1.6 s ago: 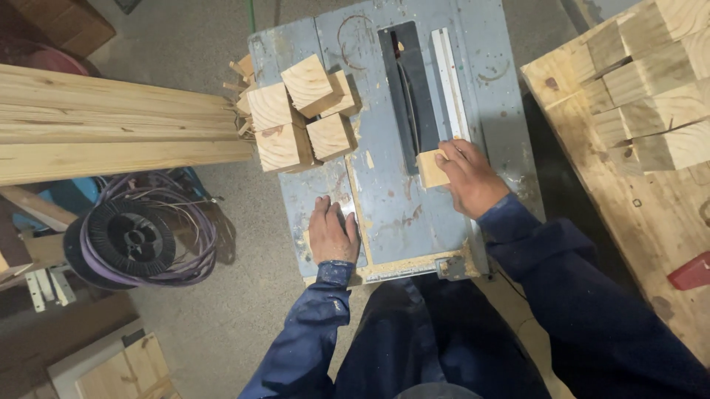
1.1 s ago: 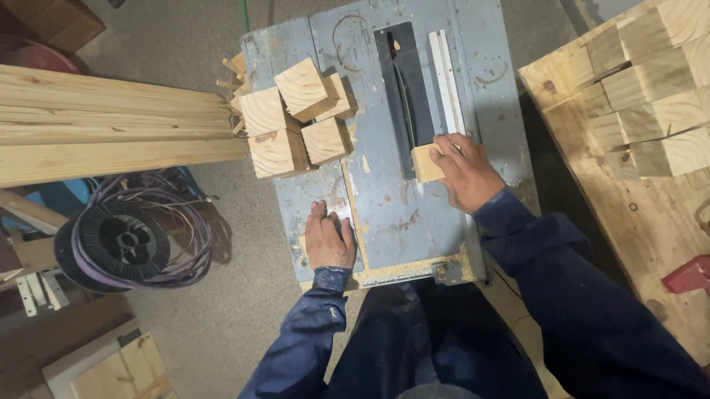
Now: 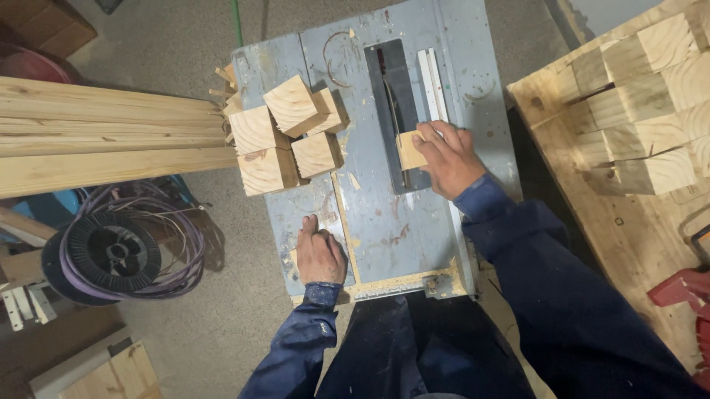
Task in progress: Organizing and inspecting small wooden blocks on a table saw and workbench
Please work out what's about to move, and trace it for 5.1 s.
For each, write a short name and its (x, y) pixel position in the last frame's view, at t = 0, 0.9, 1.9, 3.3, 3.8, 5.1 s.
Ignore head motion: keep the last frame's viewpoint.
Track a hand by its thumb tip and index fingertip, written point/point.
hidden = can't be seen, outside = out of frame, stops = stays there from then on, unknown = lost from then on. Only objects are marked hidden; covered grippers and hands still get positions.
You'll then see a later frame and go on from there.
small wooden block: (414, 149) (424, 177) (430, 223) (418, 172) (415, 158) (430, 214)
right hand: (418, 164)/(415, 143) (431, 193)/(426, 172) (438, 237)/(432, 214) (428, 182)/(422, 162) (425, 171)/(418, 149) (435, 231)/(431, 212)

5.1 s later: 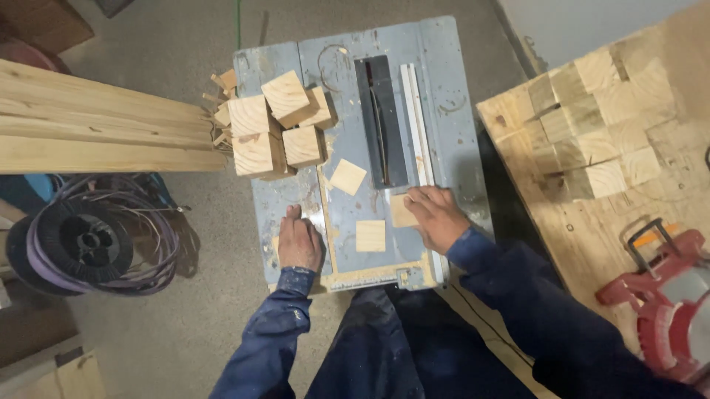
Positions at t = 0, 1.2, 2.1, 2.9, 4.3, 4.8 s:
small wooden block: (406, 209) (406, 233) (404, 199) (397, 148) (396, 223) (405, 199)
thin square wood slice: (347, 176) (346, 186) (298, 232) stops
left hand: (312, 227)/(307, 225) (354, 204)/(348, 185) (311, 238)/(294, 216) stops
right hand: (409, 226)/(407, 207) (406, 252)/(402, 212) (409, 210)/(406, 189) (398, 163)/(396, 139) (412, 240)/(392, 206) (409, 215)/(402, 186)

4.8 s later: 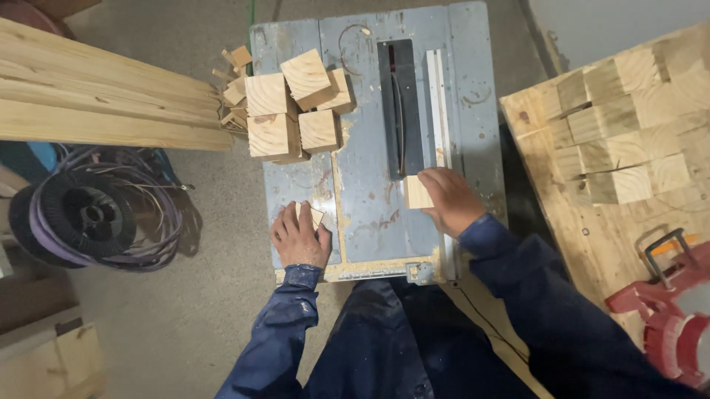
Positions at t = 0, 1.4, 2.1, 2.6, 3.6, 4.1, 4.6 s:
small wooden block: (419, 191) (415, 163) (413, 133) (414, 140) (450, 290) (507, 319) (623, 294)
left hand: (320, 227)/(305, 204) (319, 226)/(304, 203) (320, 226)/(304, 203) (319, 226)/(304, 202) (358, 265)/(332, 223) outside (575, 311)/(597, 291)
right hand: (422, 207)/(417, 176) (415, 183)/(415, 152) (412, 155)/(411, 123) (413, 160)/(412, 128) (454, 308)/(485, 262) (525, 326)/(509, 282) (608, 318)/(601, 252)

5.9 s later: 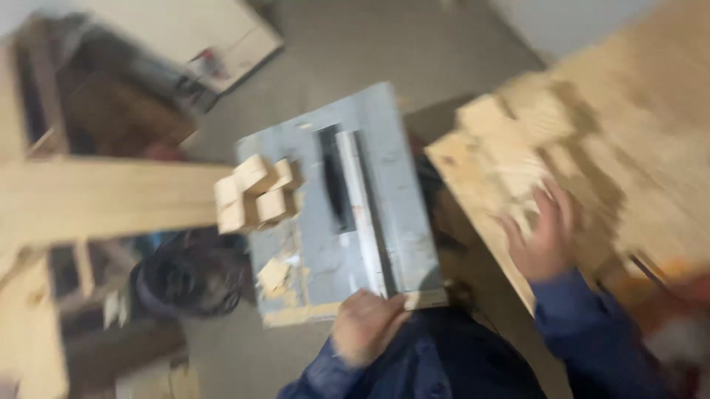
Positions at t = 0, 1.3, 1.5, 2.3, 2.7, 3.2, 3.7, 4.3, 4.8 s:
small wooden block with a knot: (234, 215) (234, 215) (234, 215) (311, 311) (353, 283) (360, 278) (360, 247) (354, 247) (353, 240)
left hand: (391, 311)/(393, 299) (220, 258)/(212, 251) (243, 239)/(203, 230) (283, 334)/(275, 299) (347, 305)/(330, 279) (357, 293)/(336, 268) (324, 292)/(321, 279) stops
right hand: (502, 218)/(528, 192) (227, 355)/(243, 320) (286, 371)/(294, 350) (301, 339)/(312, 287) (351, 297)/(346, 269) (357, 292)/(355, 271) (352, 262)/(347, 244) (350, 255)/(345, 246) (349, 248)/(344, 238)

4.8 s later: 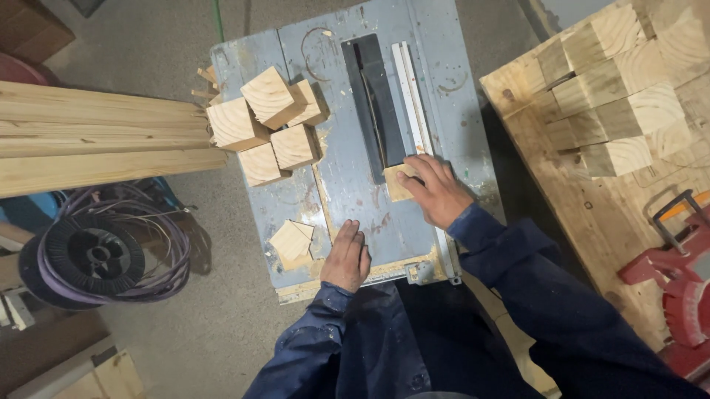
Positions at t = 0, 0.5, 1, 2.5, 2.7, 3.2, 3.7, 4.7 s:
small wooden block with a knot: (401, 182) (398, 171) (395, 160) (389, 121) (388, 118) (391, 122) (392, 122) (417, 250)
right hand: (410, 191)/(403, 179) (406, 180)/(405, 170) (402, 169)/(400, 157) (393, 137)/(391, 120) (394, 136)/(391, 117) (394, 143)/(392, 122) (403, 138)/(387, 106) (422, 266)/(418, 229)

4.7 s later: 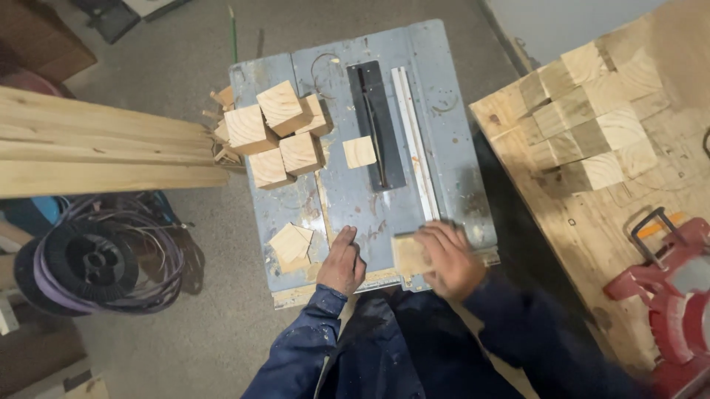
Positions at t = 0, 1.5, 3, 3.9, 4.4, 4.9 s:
small wooden block with a knot: (412, 254) (403, 207) (402, 197) (399, 187) (398, 178) (397, 175)
right hand: (416, 267)/(413, 232) (407, 225)/(401, 192) (408, 212)/(407, 183) (402, 200)/(401, 177) (401, 192)/(401, 170) (403, 186)/(399, 166)

